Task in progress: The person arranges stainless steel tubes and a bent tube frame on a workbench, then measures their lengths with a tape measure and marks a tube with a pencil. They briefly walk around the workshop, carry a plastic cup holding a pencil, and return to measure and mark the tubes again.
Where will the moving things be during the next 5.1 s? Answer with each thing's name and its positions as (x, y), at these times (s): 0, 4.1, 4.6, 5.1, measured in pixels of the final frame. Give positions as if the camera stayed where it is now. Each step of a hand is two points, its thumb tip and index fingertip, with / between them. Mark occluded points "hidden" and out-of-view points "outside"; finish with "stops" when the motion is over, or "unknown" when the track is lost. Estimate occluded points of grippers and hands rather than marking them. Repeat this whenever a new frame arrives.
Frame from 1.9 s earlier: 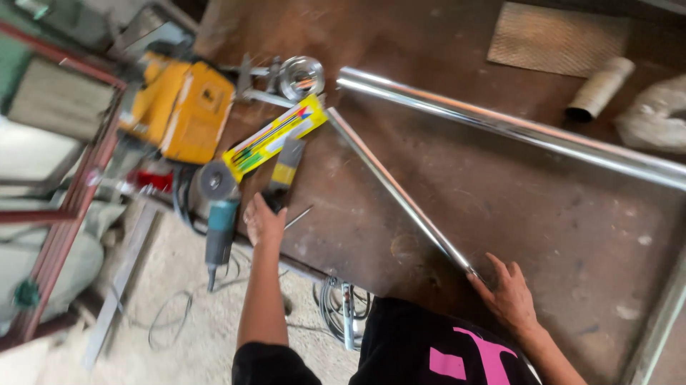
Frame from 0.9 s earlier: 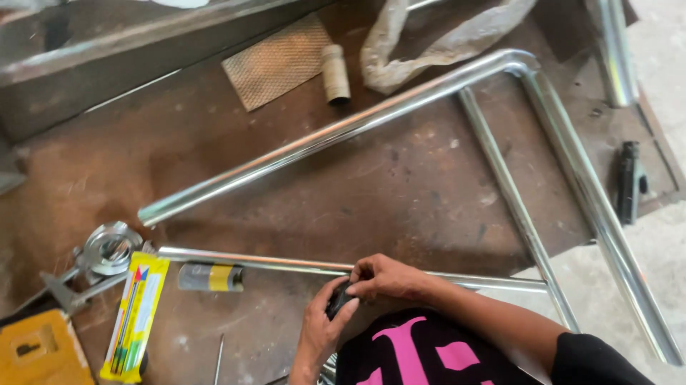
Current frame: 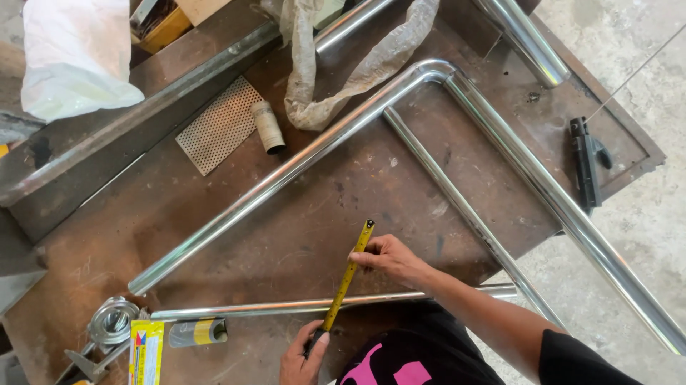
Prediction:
brown steel channel block: (477, 24) (476, 47) (460, 45) (460, 45)
right hand: (355, 256)/(353, 258) (461, 71)/(485, 22) (457, 60)/(494, 1) (439, 84)/(457, 72)

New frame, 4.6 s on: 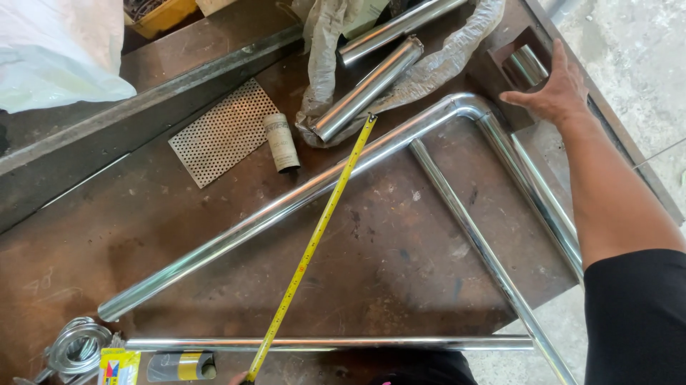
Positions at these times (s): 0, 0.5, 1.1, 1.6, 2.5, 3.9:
grey roll with yellow band: (180, 366) (180, 366) (180, 366) (180, 366) (180, 366) outside
right hand: (504, 97)/(558, 39) (487, 126)/(509, 118) (358, 242)/(359, 244) (361, 190)/(360, 194) (336, 232)/(341, 235) outside

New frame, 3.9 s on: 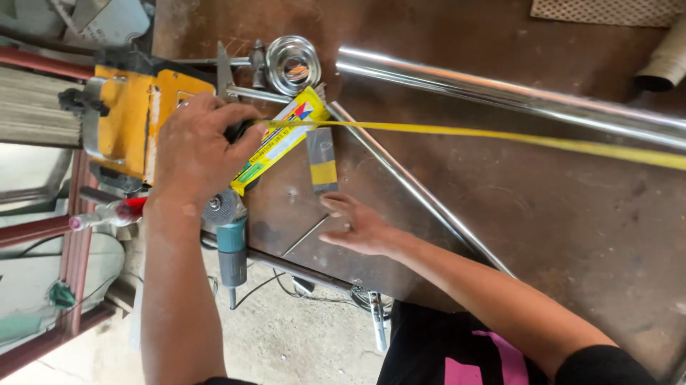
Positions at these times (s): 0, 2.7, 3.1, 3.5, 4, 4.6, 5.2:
black tape measure with yellow blade: (238, 130) hidden (321, 262) (468, 271) (579, 293) (577, 278) (593, 305)
grey roll with yellow band: (322, 160) (351, 149) stops
yellow packet: (279, 139) (279, 139) (279, 139) (279, 139) (279, 139) (276, 114) (238, 64)
right hand: (324, 237)/(322, 200) outside outside (669, 275)/(629, 252) (606, 251)/(573, 253) (596, 248)/(568, 252) (617, 269)/(586, 275)

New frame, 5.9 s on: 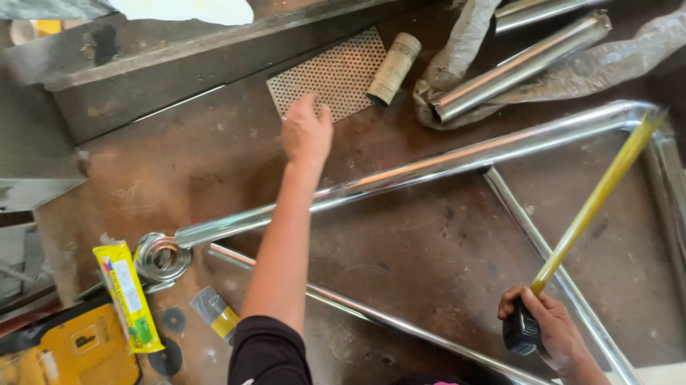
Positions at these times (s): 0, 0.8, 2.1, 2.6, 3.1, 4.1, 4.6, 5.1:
black tape measure with yellow blade: (521, 329) (502, 324) (547, 307) (534, 308) (492, 306) outside outside outside
perforated metal sheet: (327, 78) (336, 64) (336, 64) (336, 64) hidden hidden hidden hidden
short cardboard tube: (393, 68) (401, 78) (364, 112) stops
left hand: (324, 104)/(316, 91) (459, 95)/(455, 52) unknown
right hand: (527, 293)/(511, 300) (500, 289)/(485, 300) (546, 269)/(526, 280) (526, 270)/(513, 280) (465, 272)/(467, 279) (504, 364)/(495, 366) outside outside

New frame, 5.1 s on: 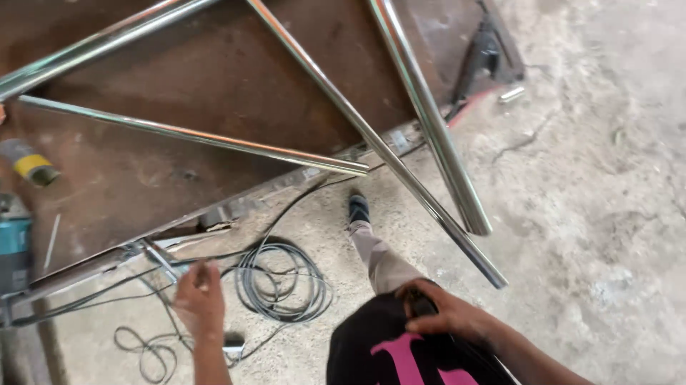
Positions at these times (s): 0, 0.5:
black tape measure with yellow blade: (421, 307) (551, 378)
left hand: (213, 268)/(208, 267) (349, 355)/(342, 356)
right hand: (414, 328)/(400, 302) outside/(521, 365)

